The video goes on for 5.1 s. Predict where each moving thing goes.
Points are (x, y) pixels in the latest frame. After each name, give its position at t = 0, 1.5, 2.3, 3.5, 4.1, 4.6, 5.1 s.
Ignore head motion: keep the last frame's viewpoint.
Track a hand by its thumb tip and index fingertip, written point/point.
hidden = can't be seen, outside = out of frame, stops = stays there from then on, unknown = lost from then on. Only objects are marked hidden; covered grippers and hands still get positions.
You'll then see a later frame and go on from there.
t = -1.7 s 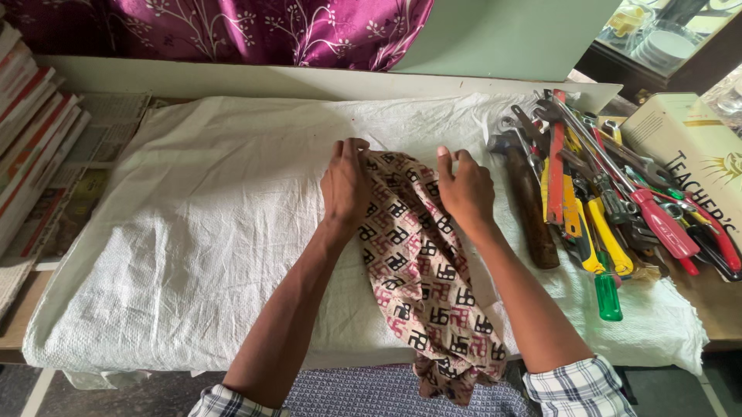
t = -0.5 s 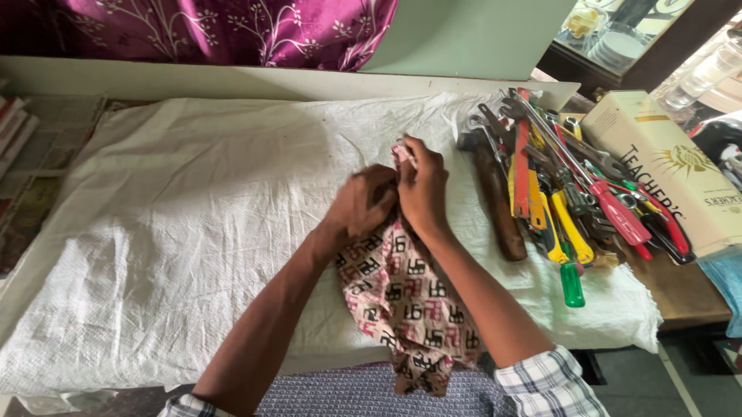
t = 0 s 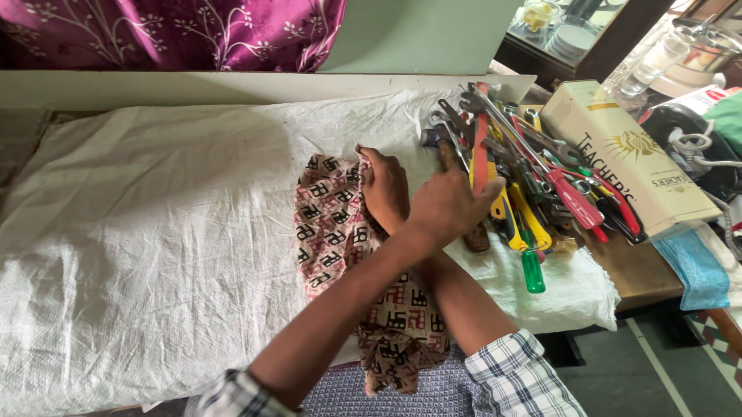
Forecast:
patterned cloth rag: (359, 261) (366, 274) (366, 286) (415, 240) (422, 235) (429, 241) (410, 243)
red hacksaw blade: (480, 148) (278, 128) (276, 139) (295, 134) (304, 148) (301, 142) (306, 165)
left hand: (495, 187)/(452, 171) (196, 119)/(221, 139) (197, 132)/(221, 151) (224, 153)/(247, 162) (228, 152)/(251, 166) (227, 152)/(250, 162) (241, 162)/(249, 189)
right hand: (368, 169)/(362, 148) (367, 167)/(359, 151) (355, 178)/(356, 159) (295, 176)/(272, 147) (318, 168)/(291, 150) (337, 166)/(326, 133) (293, 199)/(278, 173)

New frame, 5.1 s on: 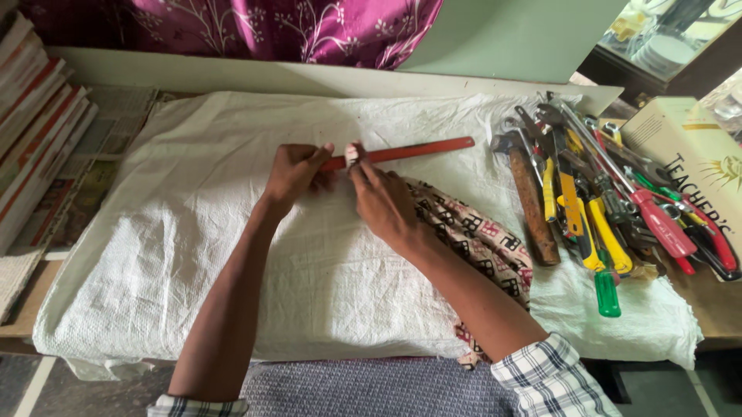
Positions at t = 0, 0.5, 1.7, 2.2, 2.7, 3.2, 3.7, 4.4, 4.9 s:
patterned cloth rag: (478, 243) (484, 233) (516, 242) (521, 248) (498, 234) (506, 235) (497, 225) (522, 238) (521, 236)
red hacksaw blade: (388, 154) (393, 147) (375, 143) (379, 146) (402, 151) (373, 140) (374, 139) (350, 135) (328, 120)
left hand: (329, 145)/(330, 171) (332, 150)/(330, 154) (308, 135)/(318, 148) (320, 138)/(334, 144) (331, 154)/(342, 146) (302, 134)/(320, 133) (299, 134)/(316, 133) (277, 130)/(283, 120) (272, 134)/(253, 103)
right hand: (368, 186)/(358, 159) (374, 181)/(371, 169) (427, 168)/(419, 152) (451, 145)/(448, 129) (390, 175)/(367, 151) (413, 165)/(403, 131) (395, 168)/(387, 133) (448, 155)/(446, 150) (437, 153)/(437, 154)

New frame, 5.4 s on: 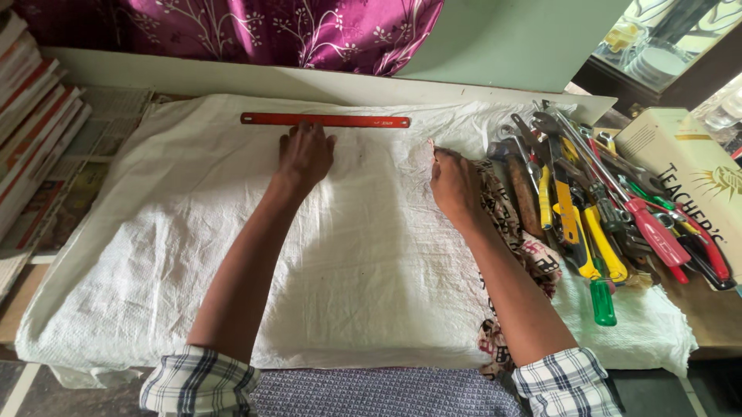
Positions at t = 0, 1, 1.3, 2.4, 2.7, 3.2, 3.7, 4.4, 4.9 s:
yellow and black hacksaw blade: (562, 184) (562, 184) (562, 184) (379, 119) (358, 107) (359, 148) (363, 140) (317, 138) (319, 136)
left hand: (332, 140)/(317, 133) (373, 145)/(377, 135) (483, 185)/(484, 173) (314, 99)/(328, 108) (278, 113)/(294, 117) (292, 126)/(306, 132) (300, 135)/(315, 139) (247, 138)/(257, 133) (248, 133)/(256, 129)
right hand: (436, 163)/(435, 159) (433, 165)/(432, 153) (447, 174)/(452, 169) (431, 173)/(431, 155) (433, 151)/(423, 147) (432, 153)/(435, 152) (422, 175)/(418, 149) (430, 165)/(430, 142) (431, 173)/(419, 155)

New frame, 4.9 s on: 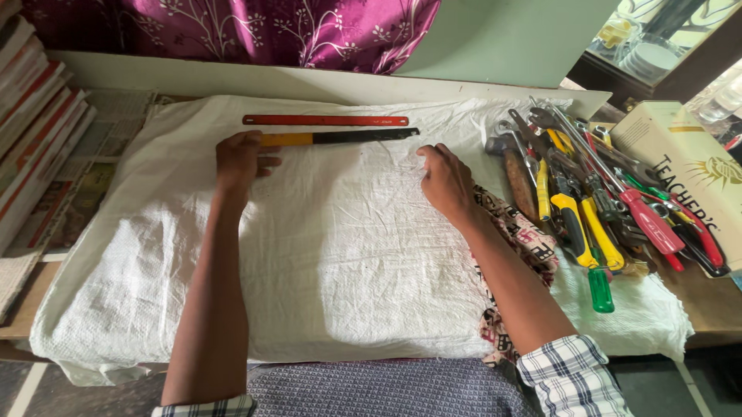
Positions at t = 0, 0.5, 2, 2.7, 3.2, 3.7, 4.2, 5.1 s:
yellow and black hacksaw blade: (322, 138) (332, 140) (331, 135) (318, 122) (316, 121) (313, 122) (315, 121) (321, 125)
left hand: (253, 137)/(260, 133) (261, 139)/(274, 129) (260, 128)/(273, 125) (256, 118)/(262, 116) (258, 122)/(262, 123) (261, 122)/(246, 118) (271, 119)/(253, 123) (280, 133)/(275, 128)
right hand: (433, 172)/(420, 153) (415, 175)/(436, 160) (422, 165)/(423, 149) (422, 162)/(433, 177) (422, 161)/(436, 177) (422, 163)/(434, 176) (423, 162)/(434, 173) (420, 168)/(434, 177)

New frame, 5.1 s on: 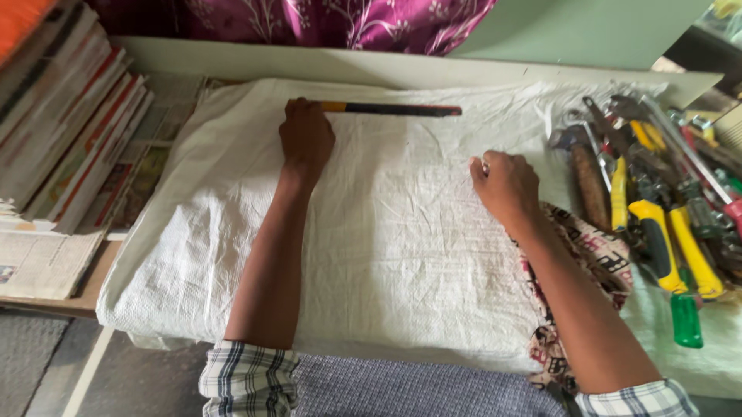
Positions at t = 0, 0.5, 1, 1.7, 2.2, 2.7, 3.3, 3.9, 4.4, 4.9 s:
patterned cloth rag: (586, 261) (588, 256) (595, 269) outside outside stops
long red-handled screwdriver: (730, 203) (730, 203) (730, 203) (730, 203) (730, 203) (730, 215) (739, 184) (366, 187) (337, 197) (259, 180)
left hand: (323, 116)/(318, 110) (325, 121)/(319, 116) (338, 115)/(339, 112) (347, 120)/(343, 122) (346, 123)/(341, 118) (348, 124)/(343, 118) (344, 123)/(340, 117) (305, 110)/(313, 117) (345, 160)/(330, 165) (265, 146)/(263, 140)
right hand: (471, 160)/(487, 171) (474, 157)/(487, 167) (513, 178)/(515, 159) outside outside (718, 188)/(735, 189) outside (364, 170)/(371, 157) (352, 174)/(345, 175) (363, 170)/(356, 173)

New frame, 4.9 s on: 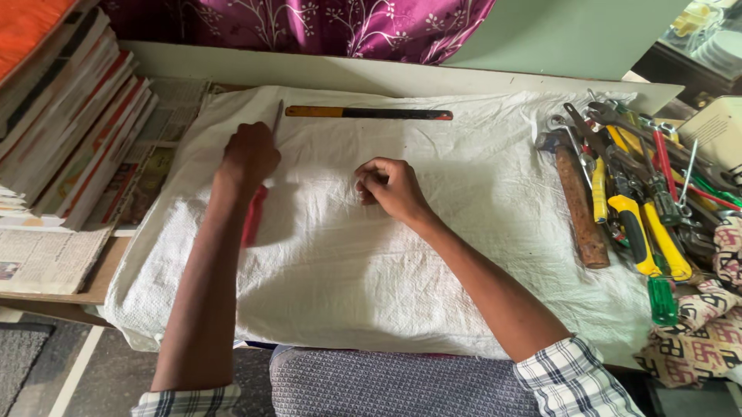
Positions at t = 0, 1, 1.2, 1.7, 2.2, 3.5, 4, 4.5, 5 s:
small dark green screwdriver: (663, 197) (663, 197) (663, 197) hidden hidden (629, 102) (487, 121) (484, 118) (484, 112)
left hand: (267, 152)/(264, 147) (376, 129)/(379, 128) (392, 138)/(394, 135) (395, 142)/(397, 139) (391, 141)/(394, 138) (391, 143)/(393, 142) stops
right hand: (363, 176)/(356, 178) (449, 135)/(452, 122) (477, 131)/(479, 129) (653, 152)/(669, 147) (657, 152)/(676, 149) (614, 97)/(620, 95) (524, 118)/(523, 120) (523, 124)/(524, 121) (512, 129)/(516, 117)

